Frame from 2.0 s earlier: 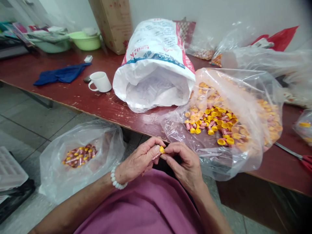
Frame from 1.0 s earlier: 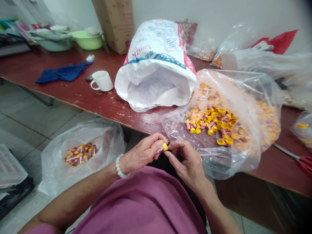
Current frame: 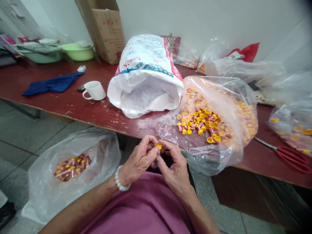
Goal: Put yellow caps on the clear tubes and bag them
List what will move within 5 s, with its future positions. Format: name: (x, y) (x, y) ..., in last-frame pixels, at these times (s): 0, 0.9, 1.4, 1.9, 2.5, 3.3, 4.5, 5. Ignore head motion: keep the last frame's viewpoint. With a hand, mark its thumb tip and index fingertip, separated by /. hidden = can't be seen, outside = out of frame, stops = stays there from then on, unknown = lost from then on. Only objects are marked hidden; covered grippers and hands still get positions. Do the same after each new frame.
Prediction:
yellow cap with red-and-white insert: (158, 147) (158, 149) (161, 149) (162, 150) (167, 157) (163, 159) (176, 165) (210, 157)
clear plastic tube: (156, 159) (157, 160) (160, 161) (159, 162) (161, 167) hidden hidden hidden
left hand: (164, 146)/(162, 145) (163, 148)/(163, 148) (166, 146)/(164, 146) (167, 146)/(168, 147) (171, 153)/(174, 155) (162, 160)/(169, 161) (173, 163)/(180, 168) (203, 152)/(208, 158)
right hand: (163, 155)/(164, 141) (156, 157)/(163, 138) (155, 162)/(165, 139) (151, 166)/(166, 141) (154, 174)/(170, 151) (173, 163)/(170, 164) (186, 173)/(185, 172) (232, 168)/(234, 169)

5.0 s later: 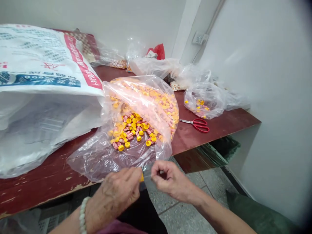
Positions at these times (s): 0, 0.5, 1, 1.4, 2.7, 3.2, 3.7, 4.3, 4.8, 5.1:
yellow cap with red-and-white insert: (142, 177) (131, 160) (134, 171) (133, 173) (109, 167) (99, 169) (93, 175) (92, 163) (91, 158) (89, 159)
red-handled scissors: (195, 124) (195, 124) (195, 124) (195, 124) (200, 128) (145, 198) (118, 210) (107, 201) (109, 181) (116, 175)
left hand: (133, 177)/(140, 180) (128, 163)/(136, 158) (132, 172)/(138, 173) (129, 175)/(135, 178) (106, 157)/(111, 159) (98, 152)/(107, 165) (94, 158)/(99, 171) (89, 151)/(94, 163) (89, 148)/(95, 158) (88, 150)/(91, 161)
right hand: (161, 178)/(162, 178) (169, 141)/(170, 141) (142, 173)/(142, 174) (139, 176)/(142, 176) (206, 130)/(206, 129) (153, 197)/(136, 196) (138, 187)/(102, 220) (121, 192)/(102, 196) (121, 173)/(105, 176) (119, 176)/(118, 166)

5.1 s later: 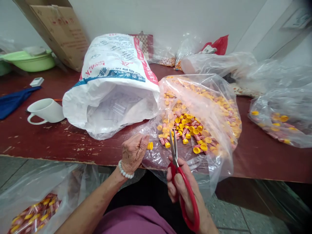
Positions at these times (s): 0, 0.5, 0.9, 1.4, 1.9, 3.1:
yellow cap with red-and-white insert: (150, 146) (150, 152) (149, 146) (153, 146) (149, 143) (166, 173)
red-handled scissors: (177, 172) (168, 192) (160, 184) (167, 175) (250, 143) (249, 148)
left hand: (151, 137)/(150, 147) (152, 140)/(148, 150) (149, 135)/(149, 146) (151, 136)/(153, 146) (148, 137)/(151, 147) (171, 165)/(167, 178)
right hand: (180, 174)/(173, 161) (180, 186)/(163, 184) (170, 183)/(157, 177) (170, 175)/(165, 165) (245, 143)/(257, 140) (170, 179)/(171, 170)

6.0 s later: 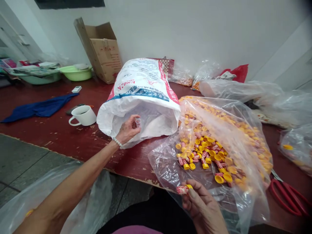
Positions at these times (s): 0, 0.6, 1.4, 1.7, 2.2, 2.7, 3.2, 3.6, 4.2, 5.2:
yellow cap with red-and-white insert: (186, 189) (156, 192) (113, 166) (99, 157) (116, 161) (134, 180) (142, 185) (144, 180) (143, 182) (129, 187)
clear plastic tube: (138, 123) (148, 192) (111, 178) hidden hidden hidden hidden hidden hidden (129, 203)
clear plastic tube: hidden hidden hidden hidden (130, 147) (146, 182) (153, 189) (154, 184) hidden (141, 200)
left hand: (145, 127)/(146, 119) (157, 201)/(170, 187) (124, 155)/(128, 160) (120, 153)/(118, 152) (128, 156)/(132, 144) (154, 186)/(159, 175) (164, 196)/(163, 181) (165, 188)/(163, 175) (165, 192)/(166, 176) (146, 193)/(151, 180)
right hand: (194, 188)/(193, 182) (162, 193)/(160, 182) (171, 152)/(169, 149) (139, 130)/(141, 127) (142, 148)/(137, 144) (203, 170)/(206, 164) (211, 173)/(212, 166) outside (194, 170)/(194, 166) (145, 208)/(153, 177)

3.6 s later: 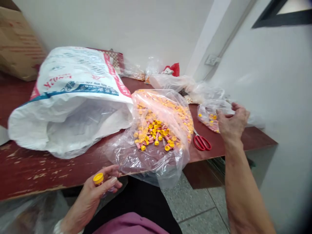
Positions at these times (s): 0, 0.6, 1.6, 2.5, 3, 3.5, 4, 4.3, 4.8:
yellow cap with red-and-white insert: (98, 179) (98, 181) (79, 194) (48, 213) (51, 220) (66, 232) (73, 228) (78, 224) (99, 212)
clear plastic tube: hidden hidden (81, 209) (57, 227) (53, 229) hidden hidden hidden hidden
clear plastic tube: (112, 177) hidden (97, 198) (72, 209) (79, 207) (80, 217) (84, 218) (87, 216) (107, 207)
yellow cap with red-and-white insert: hidden hidden (100, 183) (72, 192) (79, 197) (89, 211) (92, 211) (93, 211) (111, 203)
left hand: (122, 174)/(122, 166) (121, 177)/(124, 164) (101, 187)/(107, 175) (79, 193)/(85, 179) (89, 202)/(90, 184) (95, 208)/(101, 194) (97, 215)/(105, 198) (99, 214)/(106, 199) (119, 206)/(126, 193)
right hand: (215, 109)/(225, 105) (147, 149)/(148, 147) (104, 202)/(108, 171) (92, 206)/(87, 183) (103, 205)/(103, 176) (104, 211)/(94, 211) (102, 212)/(104, 211) (105, 210)/(105, 212) (124, 200)/(125, 201)

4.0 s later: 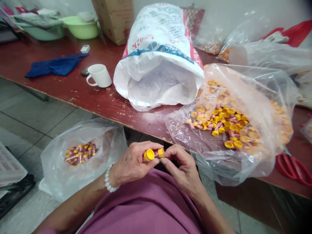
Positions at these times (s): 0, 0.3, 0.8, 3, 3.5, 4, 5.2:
yellow cap with red-and-white insert: (150, 155) (152, 155) (164, 157) (170, 138) (172, 131) (169, 122) (180, 139)
red-handled scissors: (291, 163) (291, 163) (291, 163) hidden (193, 170) (199, 166) (189, 156)
clear plastic tube: (156, 153) (157, 154) (170, 157) hidden hidden hidden hidden
yellow cap with red-and-white insert: (161, 153) (161, 153) (173, 157) (179, 141) (180, 129) (178, 121) (187, 135)
left hand: (165, 158)/(171, 150) (165, 158)/(170, 151) (179, 163)/(186, 157) (187, 145)/(188, 141) (185, 132)/(187, 128) (187, 126)/(183, 121) (186, 131)/(189, 127)
right hand: (168, 158)/(169, 159) (171, 158)/(169, 160) (184, 161)/(185, 163) unknown

